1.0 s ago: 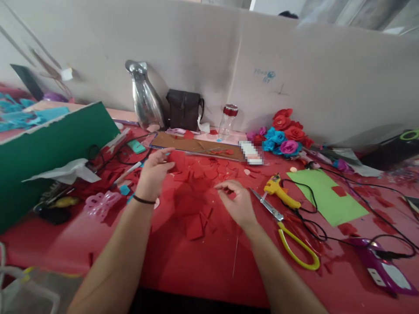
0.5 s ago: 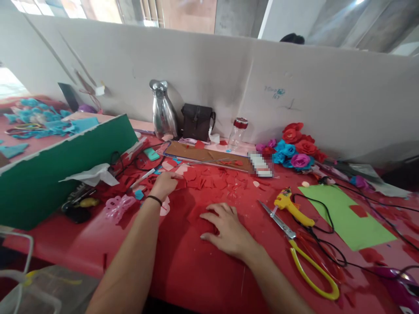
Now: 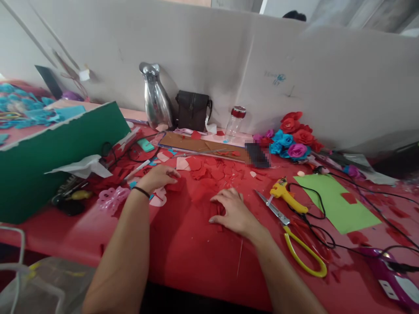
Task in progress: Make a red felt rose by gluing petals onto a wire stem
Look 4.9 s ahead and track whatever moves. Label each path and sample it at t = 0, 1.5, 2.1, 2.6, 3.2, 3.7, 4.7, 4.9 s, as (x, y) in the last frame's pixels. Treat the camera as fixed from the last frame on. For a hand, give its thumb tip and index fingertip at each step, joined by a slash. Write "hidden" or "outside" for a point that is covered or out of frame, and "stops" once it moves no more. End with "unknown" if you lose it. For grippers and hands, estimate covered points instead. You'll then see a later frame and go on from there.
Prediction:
pink petal template: hidden (156, 185) (153, 185) (163, 191) (181, 201) (230, 179) stops
red felt petal: hidden (228, 187) (232, 185) (232, 183) (240, 177) (232, 185) (230, 187) (229, 188)
left hand: (175, 180)/(178, 179) (154, 164)/(155, 166) (148, 188)/(151, 184) (155, 206)/(159, 205) (176, 199)/(178, 198) (229, 180)/(224, 181) (227, 179)/(220, 174) (225, 179)/(220, 174)
right hand: (209, 221)/(210, 203) (233, 182)/(233, 184) (236, 182)/(237, 182) (239, 180)/(239, 182) (247, 178)/(248, 179) (235, 180)/(234, 180) stops

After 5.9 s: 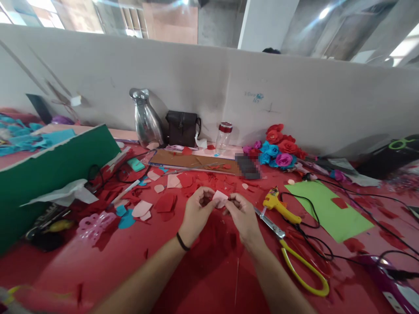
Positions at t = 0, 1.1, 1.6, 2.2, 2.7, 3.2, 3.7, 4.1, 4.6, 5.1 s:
yellow-handled scissors: (285, 244) (285, 244) (285, 244) (285, 244) (285, 244) (285, 244) (285, 244) (285, 244) (283, 243) (252, 229)
pink petal template: (220, 200) (165, 179) (164, 179) (207, 192) (217, 199) (217, 199) (218, 195) (214, 202) (209, 196) (198, 186)
red felt petal: hidden (256, 185) (255, 186) (223, 195) hidden hidden hidden hidden hidden hidden
left hand: (218, 200)/(215, 197) (171, 174)/(162, 178) (167, 176)/(161, 176) (204, 190)/(199, 189) (215, 197)/(212, 198) (215, 198)/(210, 195) (221, 201)/(217, 192) (217, 203)/(213, 203) (212, 196)/(206, 196) (200, 186)/(196, 186)
right hand: (224, 202)/(225, 204) (264, 187)/(267, 192) (260, 188)/(264, 194) (229, 194)/(228, 197) (220, 200)/(215, 200) (221, 201)/(217, 203) (221, 199)/(222, 201) (247, 219)/(245, 218) (307, 264)/(292, 240) unknown

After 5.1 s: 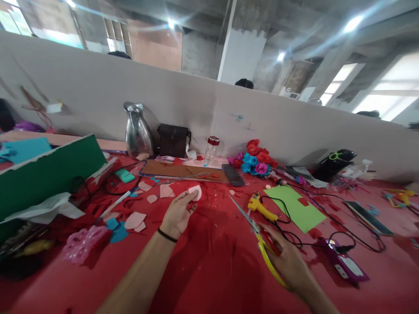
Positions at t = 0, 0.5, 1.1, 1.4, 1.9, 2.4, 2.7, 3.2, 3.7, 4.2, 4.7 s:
yellow-handled scissors: (243, 229) (210, 214) (212, 214) (212, 215) (213, 217) (213, 218) (216, 215) (216, 215) stops
pink petal template: (195, 193) (185, 187) (190, 191) (188, 190) (190, 191) (190, 189) (186, 187) (190, 192) stops
left hand: (197, 192)/(193, 193) (185, 191)/(182, 189) (191, 194)/(189, 190) (191, 193)/(187, 191) (190, 192)/(188, 189) (190, 191)/(187, 189) (186, 189)/(184, 187) (193, 192)/(188, 192) stops

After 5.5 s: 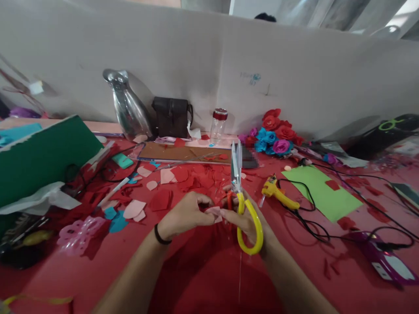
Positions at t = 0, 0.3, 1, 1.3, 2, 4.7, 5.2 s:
yellow-handled scissors: (239, 197) (248, 199) (226, 213) stops
pink petal template: (214, 214) (218, 201) (190, 177) (191, 177) (189, 178) (193, 185) (189, 183)
left hand: (217, 218)/(211, 222) (220, 205)/(219, 206) (191, 177)/(182, 181) (191, 177)/(183, 183) (192, 177)/(183, 186) (196, 184)/(191, 187) (194, 182)/(189, 184)
right hand: (220, 211)/(225, 193) (226, 205)/(233, 190) (215, 222)/(211, 207) (215, 221)/(209, 210) (216, 219)/(214, 215) (221, 218)/(218, 222) (220, 219)/(217, 221)

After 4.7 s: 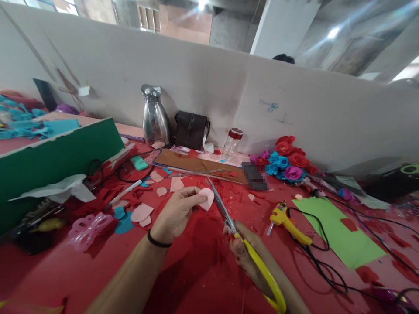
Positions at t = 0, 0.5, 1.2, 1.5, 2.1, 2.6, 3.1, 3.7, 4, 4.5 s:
yellow-handled scissors: (238, 237) (236, 238) (235, 238) (234, 238) (235, 235) (233, 235) (234, 237) (237, 224) (243, 221) outside
pink petal template: (206, 198) (202, 195) (198, 190) (197, 189) (199, 188) (200, 190) (201, 189) (212, 197) (217, 200) (216, 202)
red felt petal: hidden hidden hidden hidden (193, 181) (194, 184) (195, 183) (207, 193) hidden hidden
left hand: (209, 197)/(204, 200) (207, 196)/(202, 196) (201, 192)/(201, 191) (200, 190)/(198, 190) (203, 191)/(200, 191) (205, 192)/(199, 196) (205, 193)/(202, 194) (217, 202)/(214, 200) (222, 206)/(219, 202) (221, 205)/(219, 197)
right hand: (233, 239)/(225, 242) (231, 240)/(223, 241) (228, 240)/(222, 242) (226, 241)/(225, 244) (222, 238)/(229, 223) (227, 237)/(227, 220) (224, 236)/(224, 227) (238, 224)/(241, 217) (244, 226)/(246, 217) outside/(320, 298)

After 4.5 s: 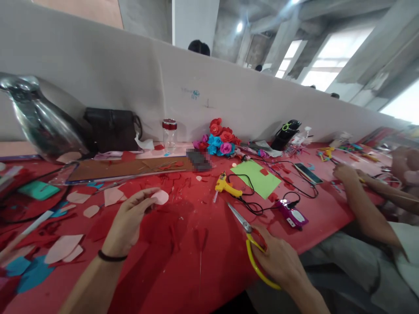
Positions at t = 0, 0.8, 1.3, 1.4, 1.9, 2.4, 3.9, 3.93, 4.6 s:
yellow-handled scissors: (251, 238) (233, 215) stops
pink petal template: (160, 197) (172, 203) (174, 191) hidden hidden hidden (176, 197) stops
red felt petal: hidden hidden (180, 187) (181, 190) (175, 193) (172, 194) (138, 194) (140, 194) (146, 197)
red felt sheet: hidden hidden hidden hidden hidden hidden (169, 236) (171, 235) (181, 231)
left hand: (160, 198)/(158, 191) (168, 201)/(166, 203) (176, 192)/(173, 187) (180, 193)/(177, 192) (174, 198)/(169, 198) (176, 199)/(170, 195) (137, 198)/(137, 189) (139, 200)/(139, 190) (145, 205)/(148, 194)
right hand: (254, 239)/(250, 227) (174, 196)/(172, 198) (186, 189)/(187, 188) (184, 190)/(186, 189) (179, 195)/(180, 197) (180, 198)/(179, 200) (178, 226)/(167, 225) (181, 226)/(168, 226) (188, 213)/(181, 218)

